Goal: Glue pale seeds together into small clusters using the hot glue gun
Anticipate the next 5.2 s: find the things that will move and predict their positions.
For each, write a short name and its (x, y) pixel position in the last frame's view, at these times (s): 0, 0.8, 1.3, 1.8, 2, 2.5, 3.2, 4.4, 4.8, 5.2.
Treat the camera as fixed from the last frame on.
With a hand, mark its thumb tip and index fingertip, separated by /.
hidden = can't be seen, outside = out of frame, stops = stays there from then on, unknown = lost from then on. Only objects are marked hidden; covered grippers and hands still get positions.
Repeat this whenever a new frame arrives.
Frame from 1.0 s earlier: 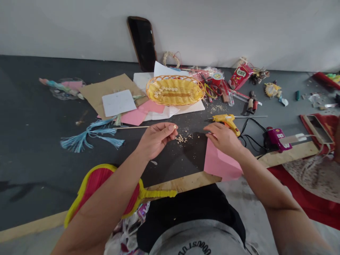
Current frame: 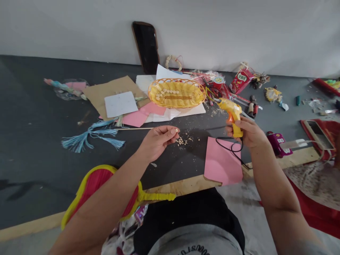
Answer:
yellow hot glue gun: (232, 111) (204, 127) (203, 129) (203, 128) (203, 129) (203, 129) (203, 129) (206, 125) (215, 122) (215, 123)
left hand: (178, 131)/(178, 132) (176, 127)/(176, 130) (177, 128)/(177, 132) (177, 128)/(176, 132) (177, 128)/(176, 132) (177, 128)/(177, 131) (177, 129)/(177, 131) (173, 126)/(174, 128) (174, 126)/(174, 129) (180, 131)/(179, 133)
right hand: (233, 121)/(229, 121) (208, 136)/(201, 143) (207, 137)/(201, 143) (207, 137)/(203, 140) (207, 137)/(202, 143) (206, 138)/(203, 144) (207, 137)/(204, 144) (213, 122)/(207, 133) (219, 117)/(223, 127) (201, 139)/(196, 141)

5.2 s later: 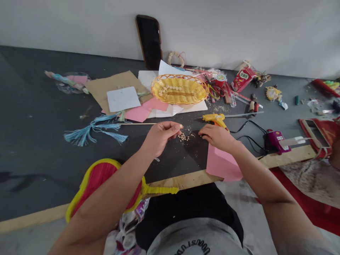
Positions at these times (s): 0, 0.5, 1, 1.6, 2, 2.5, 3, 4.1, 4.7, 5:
small cluster of pale seeds: (182, 127) (183, 128) (187, 130) (187, 131) (188, 134) stops
left hand: (184, 125)/(183, 128) (185, 127)/(184, 130) (188, 130)/(187, 133) (188, 131)/(186, 134) (189, 134)/(187, 137) (189, 136)/(187, 139) (189, 136)/(186, 140) (189, 134)/(186, 140) (189, 135)/(187, 137) (189, 134)/(188, 136)
right hand: (203, 136)/(198, 137) (190, 128)/(188, 130) (190, 131)/(188, 133) (191, 130)/(190, 129) (190, 133)/(188, 133) (191, 135)/(190, 135) stops

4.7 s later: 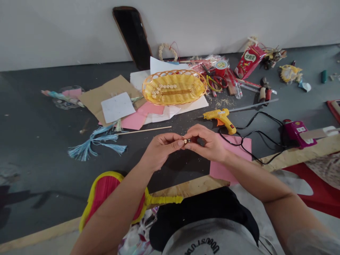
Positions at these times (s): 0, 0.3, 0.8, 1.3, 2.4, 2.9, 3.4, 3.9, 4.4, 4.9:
left hand: (186, 142)/(185, 143) (185, 141)/(185, 143) (184, 139)/(184, 137) (185, 140)/(186, 136) (185, 140)/(186, 140) (185, 141)/(185, 143) (185, 140)/(186, 139) (186, 140)/(186, 137) (185, 141)/(186, 142) (185, 140)/(186, 140)
right hand: (184, 146)/(184, 141) (186, 144)/(184, 141) (188, 140)/(186, 138) (190, 138)/(187, 137) (187, 141)/(184, 140) (186, 142)/(184, 142) (187, 143)/(184, 140) (189, 141)/(185, 139) (184, 145)/(184, 139) (188, 141)/(185, 140)

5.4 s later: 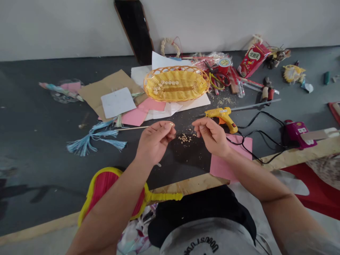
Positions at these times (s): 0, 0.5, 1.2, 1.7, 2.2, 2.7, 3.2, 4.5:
yellow hot glue gun: (222, 115) (222, 115) (222, 115) (222, 115) (222, 115) (225, 105) (210, 119) (204, 126)
small cluster of pale seeds: (173, 125) (174, 127) (186, 139) (180, 132) (173, 126) stops
left hand: (174, 125)/(173, 127) (174, 127)/(174, 129) (187, 140)/(186, 141) (182, 133)/(180, 134) (174, 127)/(173, 128) (174, 127)/(171, 130) (171, 126)/(169, 129) (172, 128)/(170, 129)
right hand: (201, 125)/(192, 126) (195, 127)/(193, 122) (186, 142)/(185, 140) (198, 126)/(194, 119) (229, 125)/(229, 122) (222, 125)/(218, 114) (216, 124)/(205, 134) (210, 136)/(206, 144)

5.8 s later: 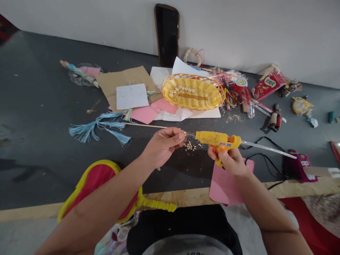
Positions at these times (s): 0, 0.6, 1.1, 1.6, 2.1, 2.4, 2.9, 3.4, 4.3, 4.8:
yellow hot glue gun: (219, 141) (219, 141) (218, 142) (225, 131) stops
small cluster of pale seeds: (185, 134) (185, 133) (185, 132) (181, 129) (182, 130) (183, 131) (184, 131) (194, 142) (195, 145) (195, 146)
left hand: (186, 136)/(182, 137) (185, 135)/(182, 136) (185, 134)/(182, 136) (183, 131)/(179, 133) (185, 133)/(180, 133) (185, 134)/(181, 134) (185, 133)/(182, 134) (196, 145)/(192, 144) (196, 147)/(194, 146) (196, 147)/(193, 148)
right hand: (221, 151)/(215, 158) (221, 151)/(215, 158) (221, 151)/(214, 157) (230, 131)/(219, 141) (232, 131)/(233, 133) (200, 145)/(196, 145) (192, 147)/(191, 149) (200, 143)/(197, 146) (199, 147)/(195, 148) (199, 148)/(197, 147)

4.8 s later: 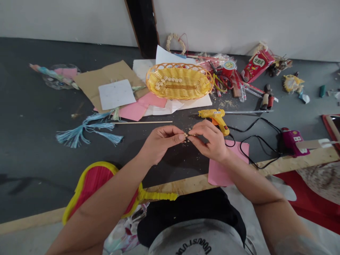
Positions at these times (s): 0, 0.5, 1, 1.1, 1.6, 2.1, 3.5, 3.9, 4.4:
small cluster of pale seeds: (186, 135) (187, 143) (188, 144) (188, 141) (188, 141) (188, 142) (186, 138) stops
left hand: (187, 136)/(184, 138) (189, 143)/(184, 146) (190, 145)/(185, 147) (189, 143)/(186, 144) (189, 142)/(186, 144) (188, 142)/(186, 143) (188, 140)/(185, 141) (188, 141)/(187, 138) (187, 137)/(187, 139)
right hand: (190, 137)/(188, 136) (189, 146)/(185, 141) (189, 146)/(185, 143) (190, 144)/(187, 142) (189, 144)/(186, 141) (189, 148)/(184, 138) (188, 142)/(183, 138) (188, 141)/(187, 139) (188, 142)/(189, 139)

